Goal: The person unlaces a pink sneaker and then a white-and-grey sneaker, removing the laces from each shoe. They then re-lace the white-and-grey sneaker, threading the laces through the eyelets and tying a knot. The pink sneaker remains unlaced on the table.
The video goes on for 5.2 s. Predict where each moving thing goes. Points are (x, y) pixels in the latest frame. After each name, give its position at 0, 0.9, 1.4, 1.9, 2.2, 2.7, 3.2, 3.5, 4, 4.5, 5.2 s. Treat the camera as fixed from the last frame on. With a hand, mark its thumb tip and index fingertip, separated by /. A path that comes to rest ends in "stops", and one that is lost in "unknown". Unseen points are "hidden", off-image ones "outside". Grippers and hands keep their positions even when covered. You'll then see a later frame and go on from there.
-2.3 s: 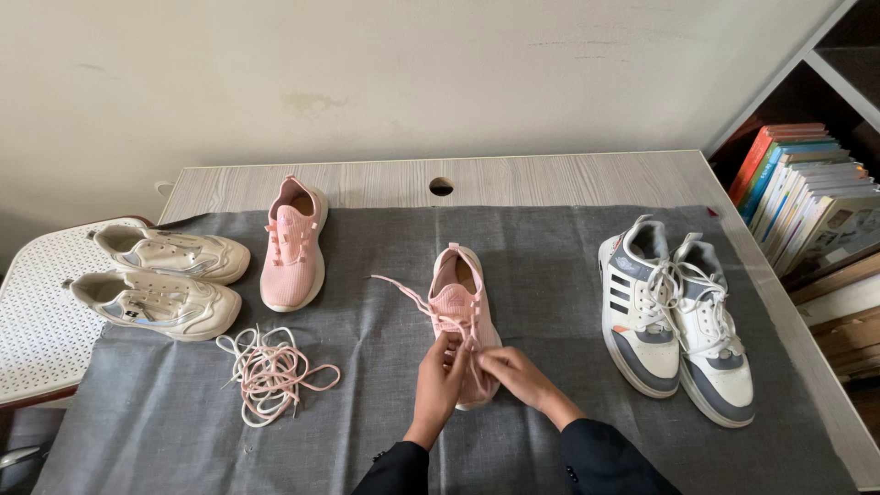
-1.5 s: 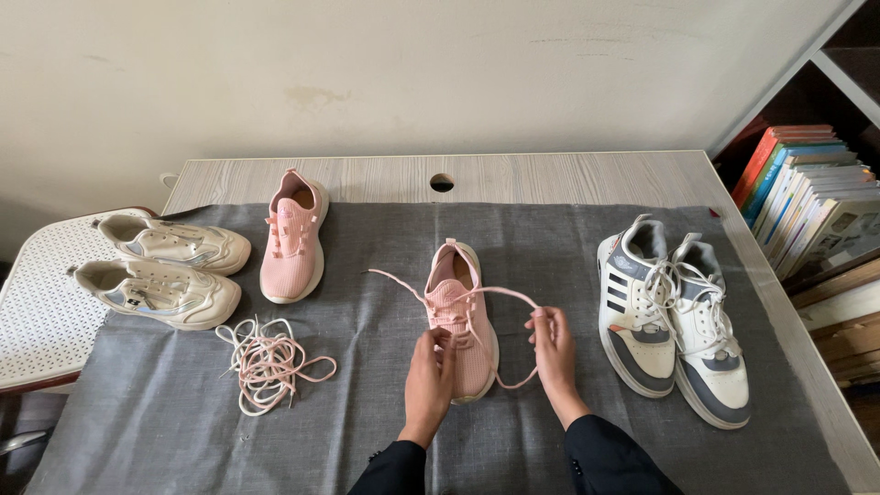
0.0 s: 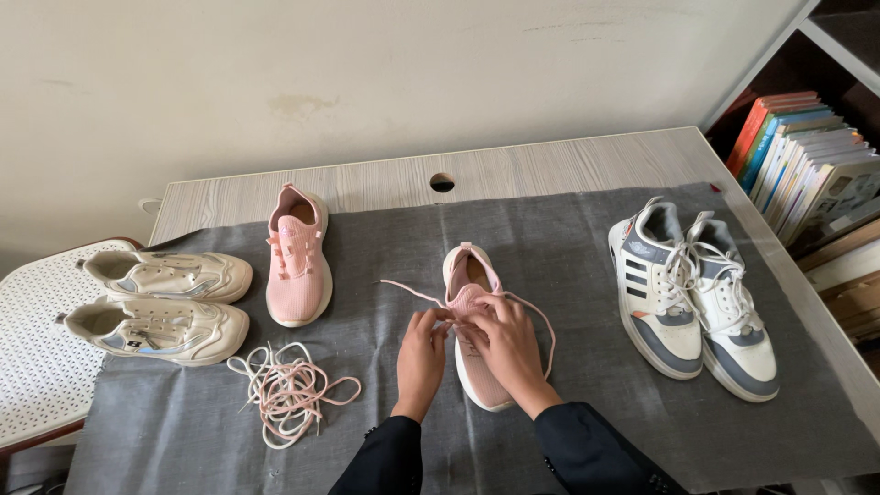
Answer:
pink shoelace: (474, 315) (469, 317) (472, 319) (488, 334) (489, 337) (490, 331) (491, 334) (492, 337) (513, 340) (522, 312) (503, 314)
left hand: (444, 326)/(448, 318) (476, 343)/(452, 301) (484, 359)/(453, 302) (475, 354)/(471, 328) (481, 356)/(481, 344) (503, 354)/(497, 346) (471, 354)/(473, 334) (478, 358)/(477, 352) (529, 392)/(524, 385) (477, 346)/(470, 335) (475, 341)/(475, 329)
right hand: (464, 332)/(466, 317) (472, 326)/(477, 327) (468, 342)/(468, 336) (499, 367)/(496, 363) (501, 356)/(492, 349) (486, 371)/(485, 334) (495, 361)/(493, 367) (503, 350)/(488, 348) (493, 374)/(488, 350) (565, 318)/(529, 331) (511, 345)/(510, 326)

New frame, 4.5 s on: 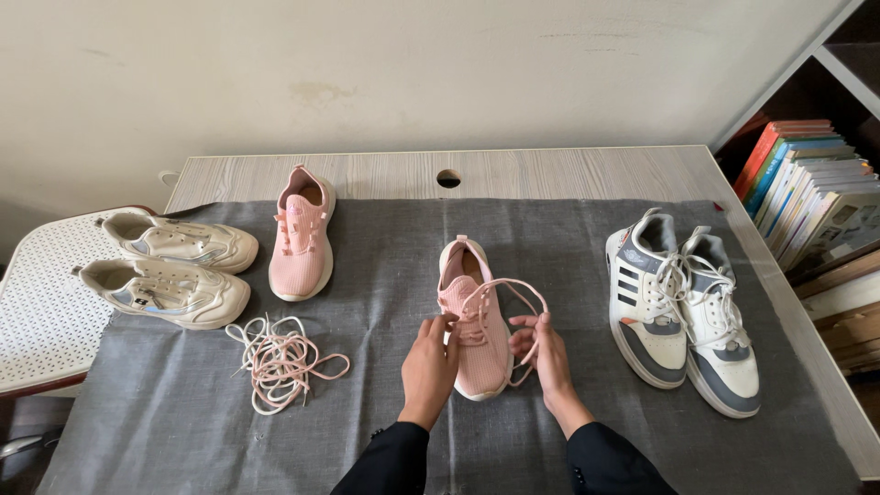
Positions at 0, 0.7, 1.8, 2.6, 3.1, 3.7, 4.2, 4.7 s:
pink shoelace: (506, 305) (488, 306) (482, 306) (481, 310) (478, 316) (471, 323) (474, 318) (471, 309)
left hand: (456, 332)/(452, 322) (457, 328)/(458, 316) (465, 339)/(468, 335) (478, 360)/(469, 360) (479, 372)/(481, 374) (457, 358)/(446, 356) (487, 339)/(461, 332) (484, 331)/(471, 328)
right hand: (546, 314)/(512, 325) (493, 337)/(494, 318) (480, 340)/(482, 312) stops

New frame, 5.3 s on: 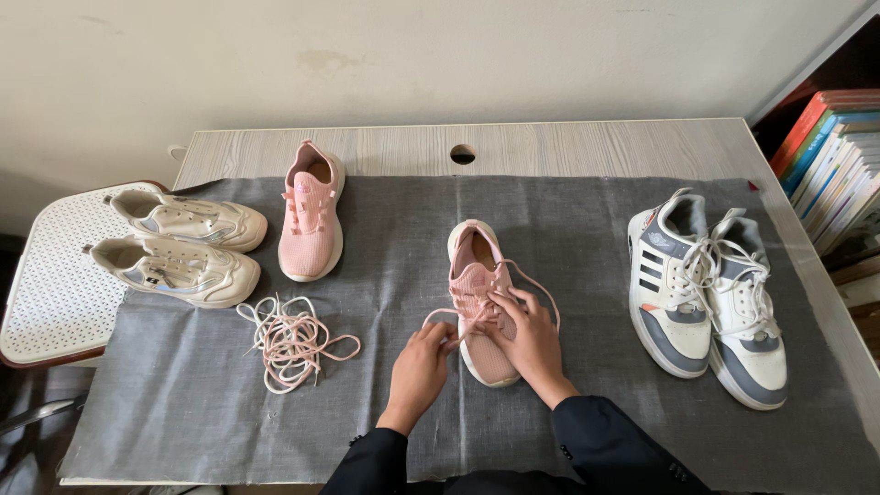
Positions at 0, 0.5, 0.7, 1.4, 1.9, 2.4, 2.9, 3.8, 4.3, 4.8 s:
pink shoelace: (472, 319) (470, 327) (465, 325) (475, 308) (487, 319) (493, 323) (500, 323) (505, 330) (517, 319) (537, 318)
left hand: (448, 342)/(451, 336) (444, 375)/(449, 369) (421, 353)/(419, 353) (471, 342)/(461, 301) (482, 339)/(464, 294) (481, 341)/(463, 297) (479, 341)/(458, 297) (505, 354)/(506, 341) (484, 353)/(466, 306) (483, 345)/(478, 318)
right hand: (478, 329)/(490, 294) (493, 328)/(491, 294) (494, 330)/(498, 291) (485, 322)/(487, 313) (496, 334)/(502, 358) (503, 334)/(493, 350) (514, 334)/(525, 357) (487, 344)/(476, 317) (503, 320)/(490, 329) (556, 303)/(545, 319)

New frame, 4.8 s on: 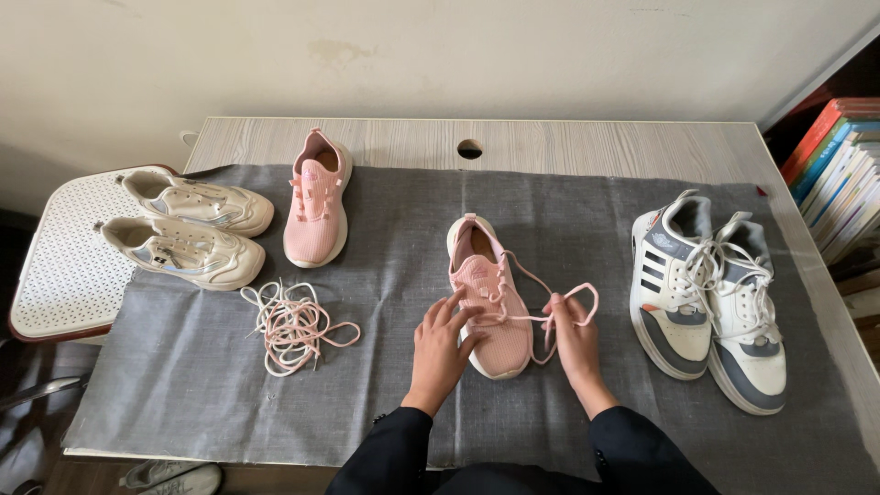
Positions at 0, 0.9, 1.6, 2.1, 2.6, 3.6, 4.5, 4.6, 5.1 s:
pink sneaker: (487, 296) (485, 295) (486, 294) (485, 295) (484, 297) (481, 296) (473, 286) stops
pink shoelace: (538, 313) (466, 309) (432, 320) (474, 311) (465, 313) (461, 315) (456, 316) (453, 321) (449, 323)
left hand: (482, 338)/(479, 310) (404, 297)/(422, 305) (362, 308)/(344, 298) (456, 311)/(441, 293) (499, 332)/(486, 326) (495, 345)/(483, 330) (445, 322)/(456, 340) (430, 318)/(443, 341) (415, 319)/(427, 338)
right hand: (557, 299)/(546, 315) (499, 335)/(507, 302) (501, 329)/(502, 308) (513, 313)/(522, 304) (505, 334)/(517, 311) (482, 369)/(513, 296) (459, 331)/(498, 273) (460, 331)/(494, 273) (460, 337)/(496, 282)

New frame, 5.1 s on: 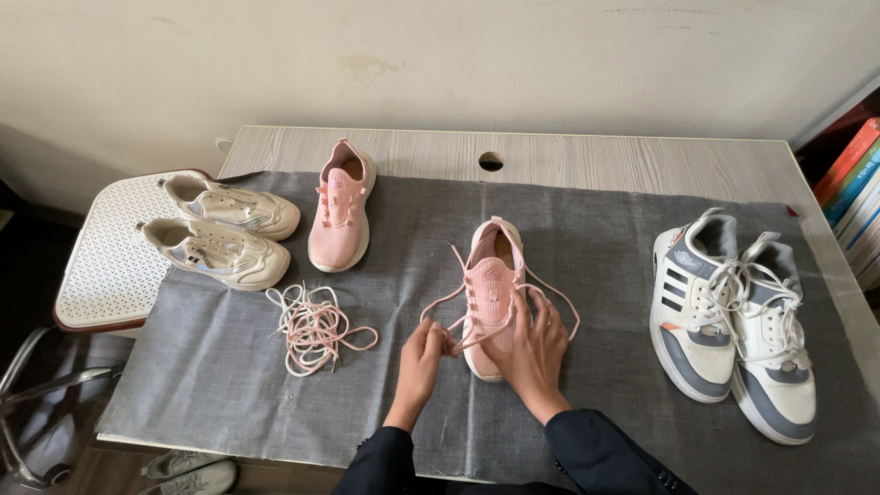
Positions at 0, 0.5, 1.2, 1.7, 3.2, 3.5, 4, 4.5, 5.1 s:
pink shoelace: (469, 329) (482, 321) (476, 322) (465, 324) (461, 328) (453, 312) (462, 321) (441, 327) (430, 327)
left hand: (435, 323)/(446, 342) (493, 360)/(489, 321) (471, 331)/(483, 333) (455, 328)/(453, 329) (471, 352)/(458, 300) (493, 336)/(489, 316) (454, 333)/(457, 325) (403, 328)/(404, 325) (492, 337)/(487, 316)
right hand: (479, 343)/(517, 290) (499, 343)/(504, 336) (485, 367)/(517, 310) (484, 367)/(516, 310) (484, 369)/(499, 322) (486, 367)/(505, 315) (485, 369)/(509, 313) (487, 369)/(508, 312) (486, 368)/(519, 316)

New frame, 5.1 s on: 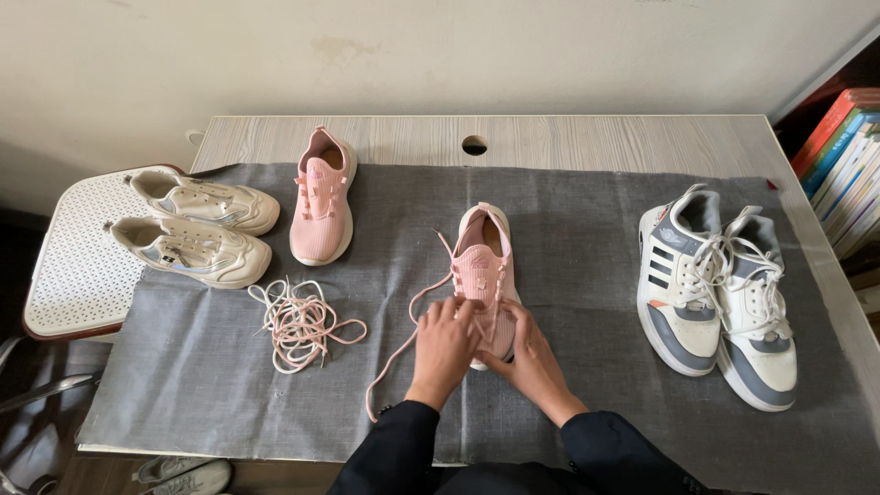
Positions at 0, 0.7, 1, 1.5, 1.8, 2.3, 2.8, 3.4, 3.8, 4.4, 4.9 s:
pink shoelace: (417, 319) (421, 316) (430, 321) (421, 305) (425, 302) (420, 312) (426, 327) (440, 331) (423, 338) (412, 339) (398, 337)
left hand: (479, 325)/(474, 304) (449, 309)/(448, 300) (426, 333)/(424, 312) (454, 302)/(455, 302) (444, 300)/(447, 301) (462, 345)/(452, 331) (473, 356)/(469, 344) (513, 367)/(508, 349) (474, 326)/(458, 301) (393, 331)/(390, 330) (359, 346)/(362, 347)
right hand: (475, 357)/(506, 303) (473, 358)/(498, 303) (473, 359)/(495, 303) (471, 358)/(477, 315) (471, 359)/(468, 326) (472, 359)/(471, 325) (463, 326)/(463, 307) (487, 327)/(481, 311) (483, 367)/(492, 315) (495, 358)/(498, 328) (551, 328)/(538, 304)

